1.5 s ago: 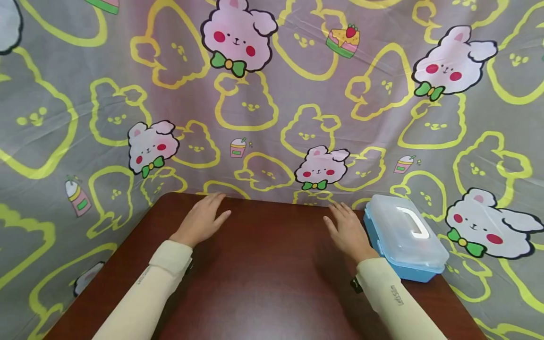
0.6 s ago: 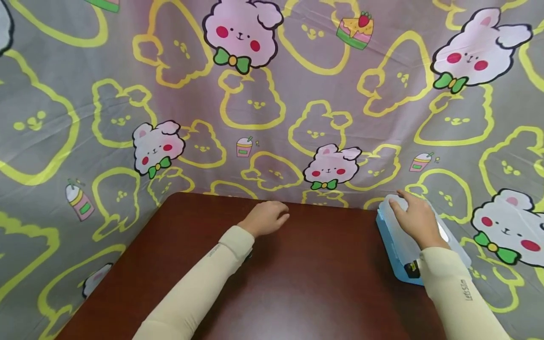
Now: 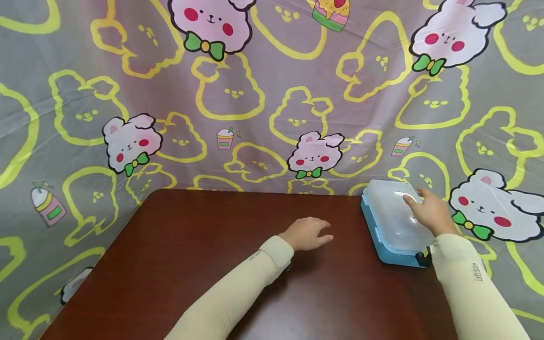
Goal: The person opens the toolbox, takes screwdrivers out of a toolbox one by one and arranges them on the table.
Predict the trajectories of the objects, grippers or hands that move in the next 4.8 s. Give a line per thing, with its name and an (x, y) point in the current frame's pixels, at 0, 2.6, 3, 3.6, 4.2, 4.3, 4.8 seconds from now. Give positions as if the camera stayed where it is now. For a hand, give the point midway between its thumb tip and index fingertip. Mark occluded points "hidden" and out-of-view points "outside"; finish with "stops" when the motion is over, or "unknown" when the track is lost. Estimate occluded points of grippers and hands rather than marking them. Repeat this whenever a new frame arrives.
blue toolbox with clear lid: (398, 224) (383, 222) (376, 225) (373, 226) (366, 227) (363, 226) (356, 230)
left hand: (332, 233) (375, 225) (367, 228) (361, 229) (352, 231) (349, 231) (341, 233)

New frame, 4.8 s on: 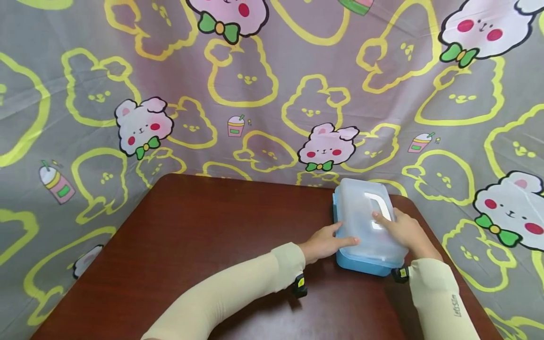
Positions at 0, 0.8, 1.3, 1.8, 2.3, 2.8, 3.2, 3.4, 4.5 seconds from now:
blue toolbox with clear lid: (367, 228) (354, 228) (341, 228) (331, 227) (321, 227) (308, 228) (299, 231) (295, 231) (267, 233)
left hand: (351, 231) (334, 233) (321, 232) (310, 232) (299, 233) (286, 234) (276, 237) (273, 238) (242, 242)
right hand: (384, 212) (378, 209) (365, 209) (354, 209) (345, 209) (334, 211) (325, 213) (321, 213) (293, 215)

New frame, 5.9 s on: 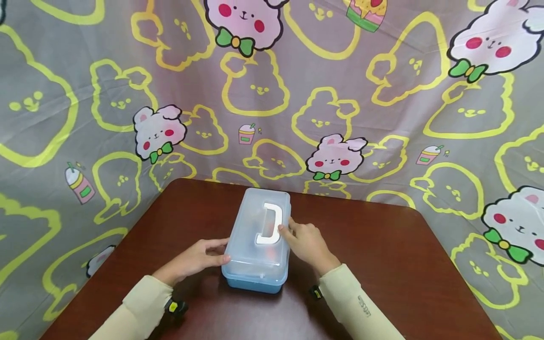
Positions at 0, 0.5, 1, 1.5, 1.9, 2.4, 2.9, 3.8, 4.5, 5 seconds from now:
left hand: (231, 249) (231, 252) (245, 252) (280, 270) (285, 277) (283, 280) (282, 279) (282, 276) (278, 268) (274, 263)
right hand: (283, 222) (283, 224) (289, 232) (290, 234) (289, 234) (287, 235) (288, 234) (298, 233) (300, 237) (300, 238)

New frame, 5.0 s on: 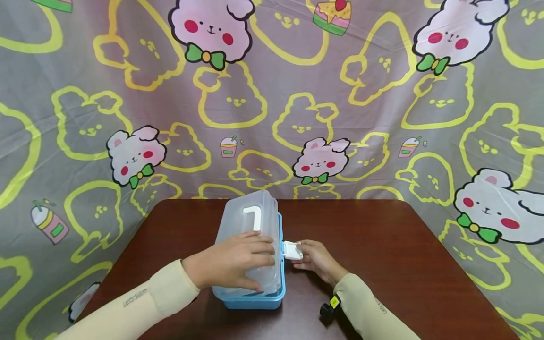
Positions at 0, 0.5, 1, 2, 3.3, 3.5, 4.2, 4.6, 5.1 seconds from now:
blue toolbox with clear lid: (251, 256) (249, 256) (248, 256) (247, 257) (243, 258) stops
left hand: (267, 280) (258, 274) (246, 272) (220, 263) (160, 259) (156, 260) (150, 264) (147, 267) (147, 271)
right hand: (294, 248) (292, 252) (289, 256) stops

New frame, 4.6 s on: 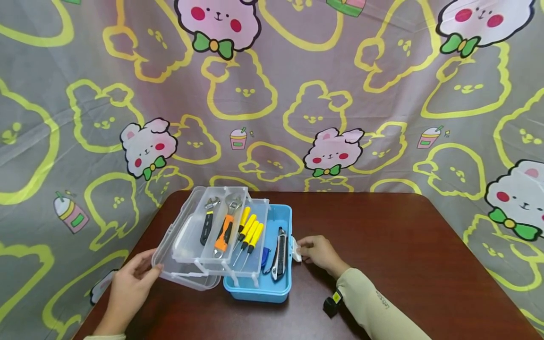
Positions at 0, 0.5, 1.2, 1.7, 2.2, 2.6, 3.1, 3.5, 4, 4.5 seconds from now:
left hand: (159, 258) (159, 261) (160, 269) (160, 272) (161, 276) (162, 273) (168, 230) (174, 213) (182, 209) (185, 217)
right hand: (295, 249) (295, 249) (295, 249) (295, 249) (295, 249) (296, 248) (298, 247) (302, 240) (300, 219) (267, 202)

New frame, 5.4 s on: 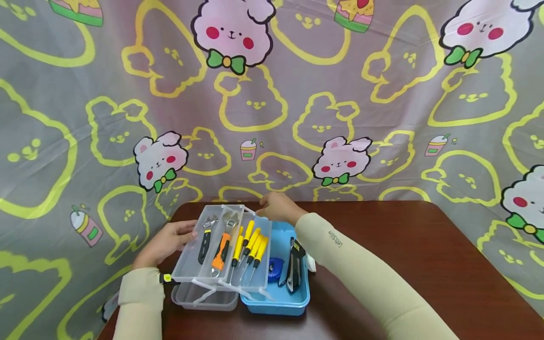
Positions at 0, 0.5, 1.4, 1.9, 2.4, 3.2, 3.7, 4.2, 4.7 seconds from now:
yellow and black screwdriver: (246, 242) (246, 242) (246, 242) (247, 242) (248, 238) (249, 229) (251, 222) (253, 218) (263, 214)
right hand: (256, 210) (252, 219) (247, 229) (248, 229) (250, 223) (249, 206) (250, 198) (253, 194) (262, 191)

